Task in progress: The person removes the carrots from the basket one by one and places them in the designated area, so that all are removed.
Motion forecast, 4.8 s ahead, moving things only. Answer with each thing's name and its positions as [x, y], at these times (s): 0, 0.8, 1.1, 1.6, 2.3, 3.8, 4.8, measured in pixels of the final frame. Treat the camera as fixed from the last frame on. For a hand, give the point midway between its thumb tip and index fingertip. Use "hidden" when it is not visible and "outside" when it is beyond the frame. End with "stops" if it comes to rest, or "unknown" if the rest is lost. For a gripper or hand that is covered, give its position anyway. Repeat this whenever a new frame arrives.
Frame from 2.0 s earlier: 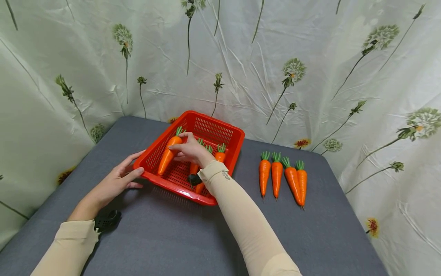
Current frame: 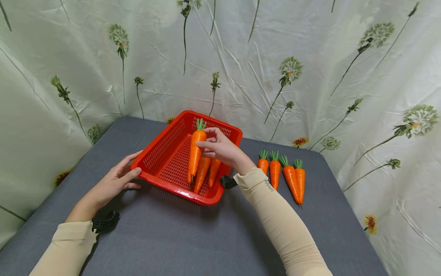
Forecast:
orange toy carrot: [196, 151] [213, 157] [223, 162] [236, 171] [246, 185] [262, 215] [264, 224]
right hand: [198, 137] [214, 145] [225, 150] [238, 159] [248, 173] [262, 202] [263, 212]

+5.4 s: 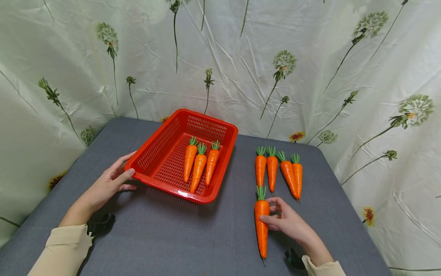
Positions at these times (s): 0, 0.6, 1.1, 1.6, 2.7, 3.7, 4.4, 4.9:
orange toy carrot: [262, 225] [263, 228] [263, 227] [264, 227] [243, 206] stops
right hand: [261, 211] [262, 215] [263, 213] [264, 212] [269, 183] [226, 148] [201, 142] [193, 142]

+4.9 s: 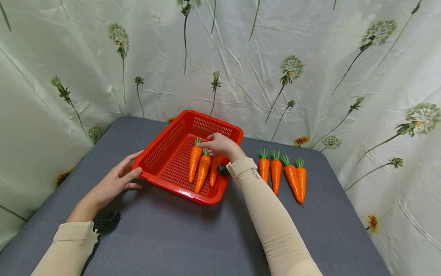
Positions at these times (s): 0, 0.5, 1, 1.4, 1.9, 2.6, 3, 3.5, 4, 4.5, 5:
orange toy carrot: [194, 161] [194, 161] [190, 161] [187, 161] [182, 160] [172, 160] [170, 161] [169, 159] [168, 157] [167, 149] [168, 149]
orange toy carrot: [203, 170] [203, 170] [198, 169] [195, 169] [190, 170] [190, 175] [195, 176] stops
right hand: [199, 143] [198, 148] [192, 149] [189, 150] [185, 151] [174, 153] [170, 153] [169, 148] [169, 146] [172, 138] [171, 138]

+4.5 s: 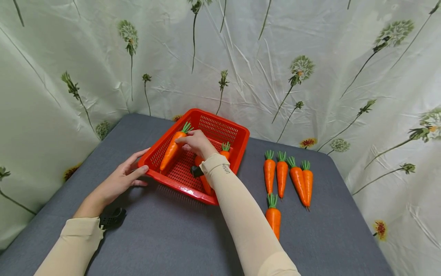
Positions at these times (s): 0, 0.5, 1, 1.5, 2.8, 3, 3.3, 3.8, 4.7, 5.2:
orange toy carrot: [173, 148] [174, 148] [175, 148] [182, 147] [206, 146] [208, 148] [212, 149] [220, 154] [237, 163] [246, 169]
right hand: [178, 137] [178, 136] [178, 136] [184, 134] [206, 133] [208, 135] [212, 136] [221, 140] [238, 149] [249, 155]

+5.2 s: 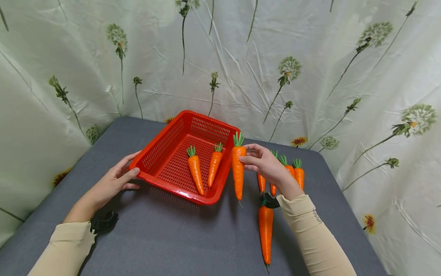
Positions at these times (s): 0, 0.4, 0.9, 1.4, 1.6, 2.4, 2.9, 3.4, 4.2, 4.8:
orange toy carrot: [238, 169] [249, 170] [264, 179] [275, 187] [278, 191] [285, 210] [285, 218] [282, 223] [282, 227] [281, 226]
right hand: [239, 154] [251, 157] [266, 166] [278, 174] [282, 177] [287, 196] [285, 204] [282, 209] [281, 213] [281, 212]

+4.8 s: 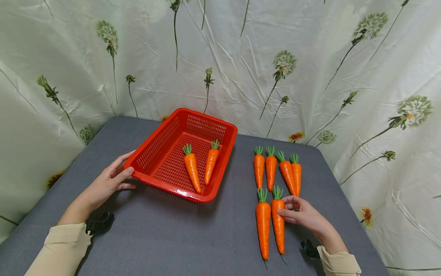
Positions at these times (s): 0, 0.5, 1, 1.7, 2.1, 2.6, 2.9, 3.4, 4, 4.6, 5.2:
right hand: [279, 208] [278, 207] [280, 207] [277, 207] [279, 206] [281, 201] [281, 193] [267, 171] [243, 154] [217, 144] [200, 143]

